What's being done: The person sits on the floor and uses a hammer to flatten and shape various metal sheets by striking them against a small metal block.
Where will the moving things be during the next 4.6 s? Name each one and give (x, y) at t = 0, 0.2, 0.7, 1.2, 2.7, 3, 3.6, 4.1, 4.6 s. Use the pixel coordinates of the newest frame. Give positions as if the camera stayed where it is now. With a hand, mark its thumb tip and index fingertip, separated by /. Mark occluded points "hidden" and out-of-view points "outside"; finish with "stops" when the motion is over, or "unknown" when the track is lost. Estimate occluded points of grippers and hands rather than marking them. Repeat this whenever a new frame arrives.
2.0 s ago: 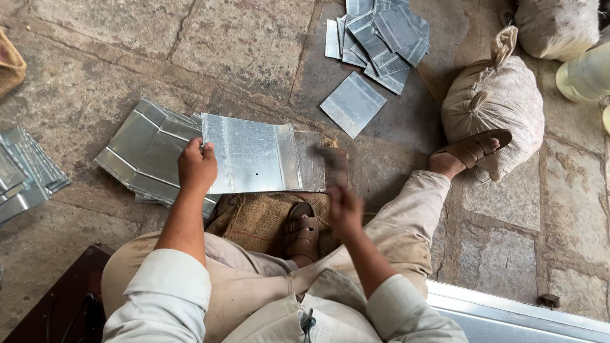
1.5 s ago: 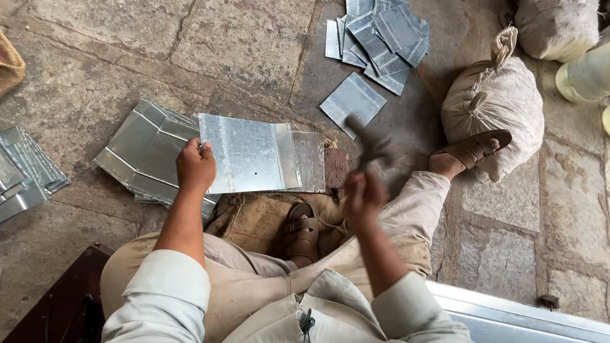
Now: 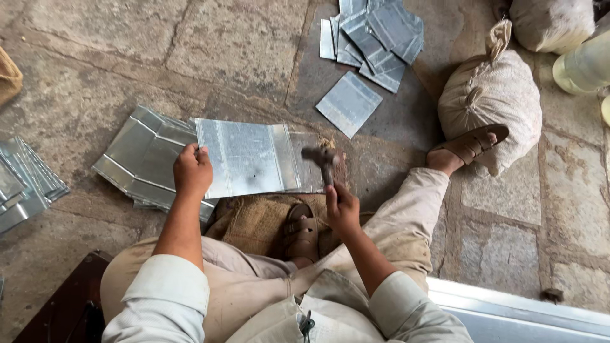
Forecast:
ball-peen hammer: (327, 171) (319, 183) (342, 200) (359, 163) (352, 199) (350, 199) (468, 162) (341, 144) (306, 189)
creased metal sheet with small hole: (247, 158) (244, 158) (248, 161) (250, 170) (269, 172) (267, 174) (249, 160) stops
left hand: (204, 148)/(201, 149) (203, 147)/(201, 148) (214, 156)/(203, 148) (216, 162)/(206, 151) (222, 179)/(231, 166) (234, 179)/(213, 173) (231, 159)/(202, 168) (232, 159)/(200, 162) (233, 157)/(194, 153)
right hand: (327, 189)/(326, 186) (324, 193)/(325, 192) (344, 197)/(334, 203) (347, 176)/(346, 173) (353, 202)/(344, 207) (349, 203)/(343, 208) (421, 179)/(432, 166) (344, 172)/(343, 157) (311, 203)/(313, 194)

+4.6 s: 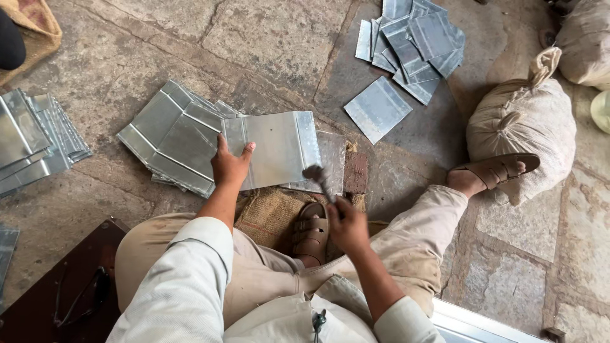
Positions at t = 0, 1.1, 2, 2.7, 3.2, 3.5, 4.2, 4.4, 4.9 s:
ball-peen hammer: (325, 189) (366, 196) (390, 148) (512, 165) (383, 148) (434, 214) (324, 182) (383, 146) (335, 175)
creased metal sheet with small hole: (272, 151) (273, 151) (275, 156) (278, 159) stops
left hand: (255, 145)/(217, 134) (254, 146)/(221, 136) (254, 147)/(222, 134) (258, 149)/(229, 134) stops
right hand: (328, 203)/(331, 195) (350, 201)/(354, 185) (390, 183)/(381, 181) (443, 192)/(440, 182) (383, 173)/(378, 169) (378, 197)/(378, 185) (338, 198)/(338, 193) (382, 174)/(375, 182) (337, 193)/(336, 199)

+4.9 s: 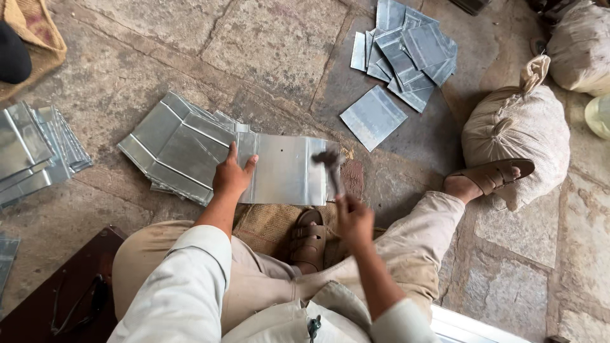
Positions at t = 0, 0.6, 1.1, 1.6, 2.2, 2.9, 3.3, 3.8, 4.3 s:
ball-peen hammer: (335, 178) (329, 178) (379, 190) (518, 199) (510, 172) (453, 186) (383, 125) (337, 164) (347, 165)
right hand: (338, 196)/(337, 202) (335, 196)/(334, 199) (359, 192)/(358, 183) (433, 197)/(428, 181) (441, 194)/(428, 179) (411, 206)/(398, 195) (385, 158)/(379, 158) (340, 181)/(344, 179) (342, 180)/(342, 174)

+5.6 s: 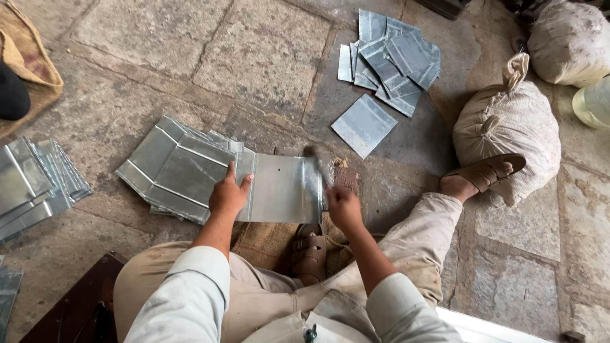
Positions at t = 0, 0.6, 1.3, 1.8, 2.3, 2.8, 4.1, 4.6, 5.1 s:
ball-peen hammer: (324, 173) (326, 161) (343, 167) (336, 164) (322, 191) (325, 204) (324, 207) (357, 223) (353, 225)
creased metal sheet with small hole: (277, 188) (278, 186) (271, 175) (265, 172) (266, 174) (267, 172) (266, 171) (270, 169) (259, 160)
left hand: (253, 177)/(231, 163) (253, 173)/(228, 160) (240, 169)/(224, 173) (234, 165)/(218, 170) (234, 166)/(219, 172) (234, 164)/(219, 170) (239, 165)/(221, 168) (224, 170)/(227, 170) (227, 171)/(221, 166)
right hand: (328, 182)/(328, 182) (331, 180)/(329, 185) (347, 192)/(347, 188) (344, 190)/(342, 187) (334, 208)/(336, 202) (335, 220)/(340, 214) (332, 226)/(336, 227) (358, 230)/(350, 235) (354, 226)/(348, 228)

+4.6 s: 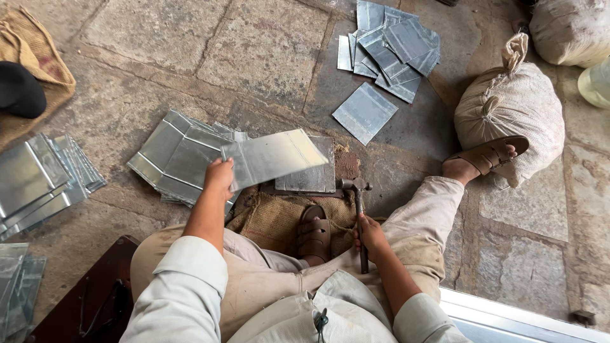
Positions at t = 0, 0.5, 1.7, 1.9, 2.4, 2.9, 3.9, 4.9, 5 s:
ball-peen hammer: (359, 208) (356, 209) (383, 175) (326, 175) (332, 160) (333, 142) (335, 135) (343, 152) (338, 159)
creased metal sheet with small hole: (274, 158) (260, 146) (282, 172) (283, 173) (281, 173) (281, 174) (281, 172) (275, 170) (275, 171)
left hand: (230, 160)/(233, 161) (232, 157)/(227, 153) (256, 165)/(236, 162) (256, 166)/(236, 163) (256, 167)/(236, 160) (256, 169)/(235, 156) (254, 167)/(232, 154) (248, 164)/(228, 150) (247, 163)/(227, 151)
right hand: (361, 214)/(353, 220) (357, 211)/(352, 213) (365, 184)/(366, 182) (332, 188)/(335, 177) (335, 175)/(340, 163) (337, 161)/(340, 147) (339, 156)/(346, 140) (343, 161)/(341, 162) (340, 173)/(341, 171)

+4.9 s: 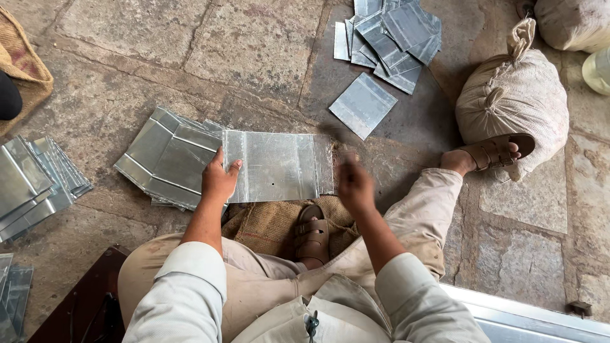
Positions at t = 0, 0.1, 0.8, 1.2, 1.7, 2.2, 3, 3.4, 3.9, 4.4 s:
ball-peen hammer: (341, 151) (336, 156) (352, 164) (345, 170) (337, 183) (356, 153) (361, 201) (358, 197) (462, 150) (328, 164)
creased metal sheet with small hole: (270, 167) (270, 167) (271, 167) (270, 165) (270, 165) (273, 165) (286, 150) (280, 166) (278, 164) (273, 161)
left hand: (241, 162)/(219, 148) (240, 161)/(218, 148) (240, 160)/(218, 147) (237, 161)/(217, 148) (238, 161)/(220, 153) (241, 161)/(226, 159) (251, 166)/(248, 160) (219, 171)/(217, 152) (250, 162)/(230, 160) (245, 160)/(224, 165)
right hand: (342, 161)/(340, 161) (338, 172)/(339, 169) (349, 177)/(352, 166) (345, 183)/(348, 171) (338, 198)/(343, 191) (348, 172)/(345, 172) (356, 207)/(355, 215) (355, 206)/(355, 211) (436, 177)/(447, 162) (332, 183)/(336, 170)

